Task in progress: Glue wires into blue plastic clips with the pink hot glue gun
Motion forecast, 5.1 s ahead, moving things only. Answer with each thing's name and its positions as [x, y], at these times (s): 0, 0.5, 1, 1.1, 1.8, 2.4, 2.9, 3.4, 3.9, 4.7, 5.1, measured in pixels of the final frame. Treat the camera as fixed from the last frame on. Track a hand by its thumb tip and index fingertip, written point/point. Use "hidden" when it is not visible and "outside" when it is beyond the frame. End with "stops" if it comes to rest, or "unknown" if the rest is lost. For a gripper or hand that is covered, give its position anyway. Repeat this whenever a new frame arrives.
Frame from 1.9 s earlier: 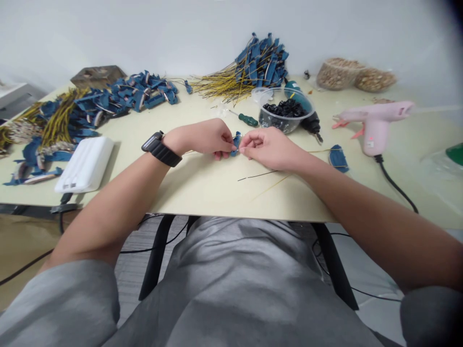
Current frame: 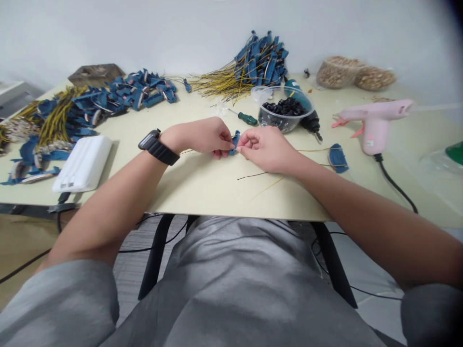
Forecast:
left hand: [230, 151]/[225, 156] [232, 151]/[225, 156] [232, 151]/[225, 156] [232, 151]/[225, 156] [231, 151]/[225, 156] [233, 150]/[225, 156] [233, 150]/[224, 156] [231, 149]/[225, 156] [229, 147]/[228, 153] [239, 162]/[237, 130] [240, 163]/[236, 136]
right hand: [239, 150]/[239, 153] [239, 151]/[239, 153] [240, 151]/[239, 153] [240, 152]/[239, 153] [240, 150]/[239, 153] [240, 150]/[240, 153] [240, 150]/[240, 152] [243, 150]/[240, 151] [247, 145]/[244, 145] [249, 140]/[247, 140] [251, 139]/[248, 140]

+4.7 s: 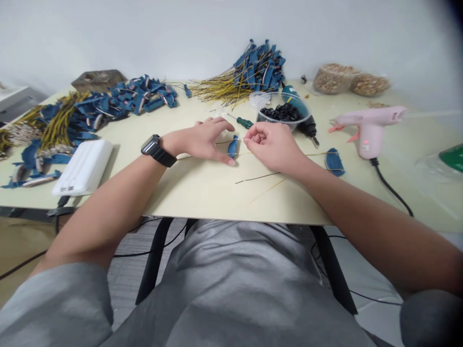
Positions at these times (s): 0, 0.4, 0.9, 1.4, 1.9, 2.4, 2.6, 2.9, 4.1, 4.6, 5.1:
blue plastic clip with yellow and black wires: [234, 147] [234, 148] [235, 148] [236, 150] [237, 149] [237, 149] [237, 149] [237, 149] [239, 144] [240, 139] [241, 138]
left hand: [238, 166]/[236, 135] [239, 167]/[235, 140] [236, 168]/[238, 141] [237, 169]/[240, 142] [239, 170]/[241, 142] [238, 171]/[243, 140] [239, 170]/[244, 140] [239, 171]/[244, 140] [240, 166]/[245, 139] [240, 158]/[249, 130] [239, 157]/[248, 130]
right hand: [247, 144]/[246, 145] [249, 144]/[247, 144] [250, 142]/[248, 144] [248, 140]/[246, 144] [248, 142]/[246, 145] [248, 142]/[247, 145] [249, 142]/[247, 145] [248, 142]/[246, 145] [250, 137]/[248, 140] [252, 133]/[251, 136] [253, 131]/[252, 133]

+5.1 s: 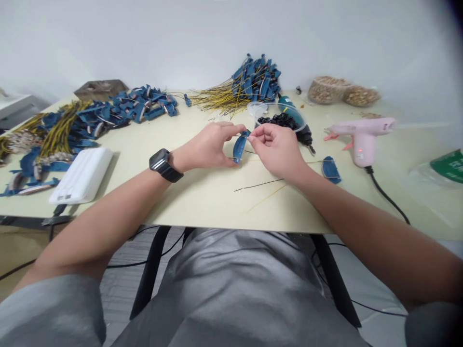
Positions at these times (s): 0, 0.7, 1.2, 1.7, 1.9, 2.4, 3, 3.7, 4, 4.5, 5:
blue plastic clip with yellow and black wires: [239, 147] [240, 146] [242, 143] [243, 137] [244, 137] [246, 140] [248, 136] [245, 138] stops
left hand: [237, 165]/[245, 139] [239, 166]/[246, 137] [241, 163]/[245, 135] [245, 156]/[246, 133] [244, 155]/[246, 134] [255, 160]/[246, 135] [240, 129]/[240, 130] [239, 142]/[235, 149] [242, 146]/[235, 150] [245, 149]/[235, 151] [245, 149]/[234, 151]
right hand: [251, 139]/[250, 142] [250, 135]/[252, 140] [236, 142]/[244, 146] [240, 142]/[243, 133] [243, 142]/[241, 132] [244, 142]/[240, 135] [247, 139]/[242, 132] [243, 142]/[242, 133] [241, 144]/[239, 133] stops

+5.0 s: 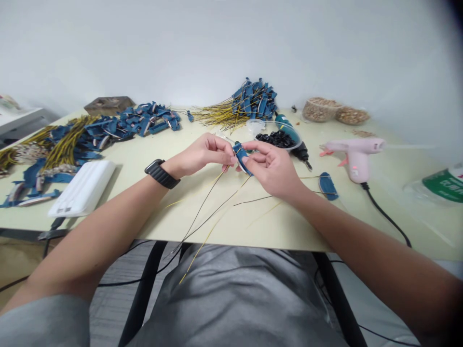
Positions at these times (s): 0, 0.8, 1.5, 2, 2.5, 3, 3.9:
blue plastic clip with yellow and black wires: [242, 156] [241, 157] [240, 162] stops
left hand: [244, 166]/[234, 167] [244, 169]/[230, 168] [234, 169]/[225, 171] [235, 165]/[231, 161] [237, 160]/[235, 166] stops
right hand: [239, 161]/[237, 151] [237, 163]/[236, 153] [238, 165]/[234, 156] [238, 168]/[235, 164] stops

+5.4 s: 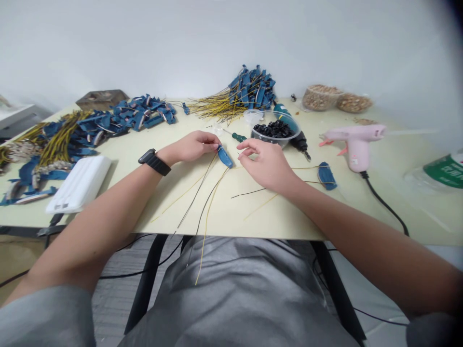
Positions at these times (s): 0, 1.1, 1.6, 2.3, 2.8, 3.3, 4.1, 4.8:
left hand: [221, 149]/[220, 152] [235, 171]/[214, 155] [235, 170]/[215, 155] [236, 171]/[220, 153] [229, 175]/[226, 151] [225, 177]/[228, 152] [224, 178]/[229, 152] [223, 180]/[231, 157]
right hand: [242, 158]/[235, 150] [242, 158]/[235, 152] [242, 158]/[235, 152] [243, 158]/[236, 150] [243, 157]/[237, 150] [244, 158]/[236, 151] [245, 158]/[237, 153] [237, 158]/[233, 159]

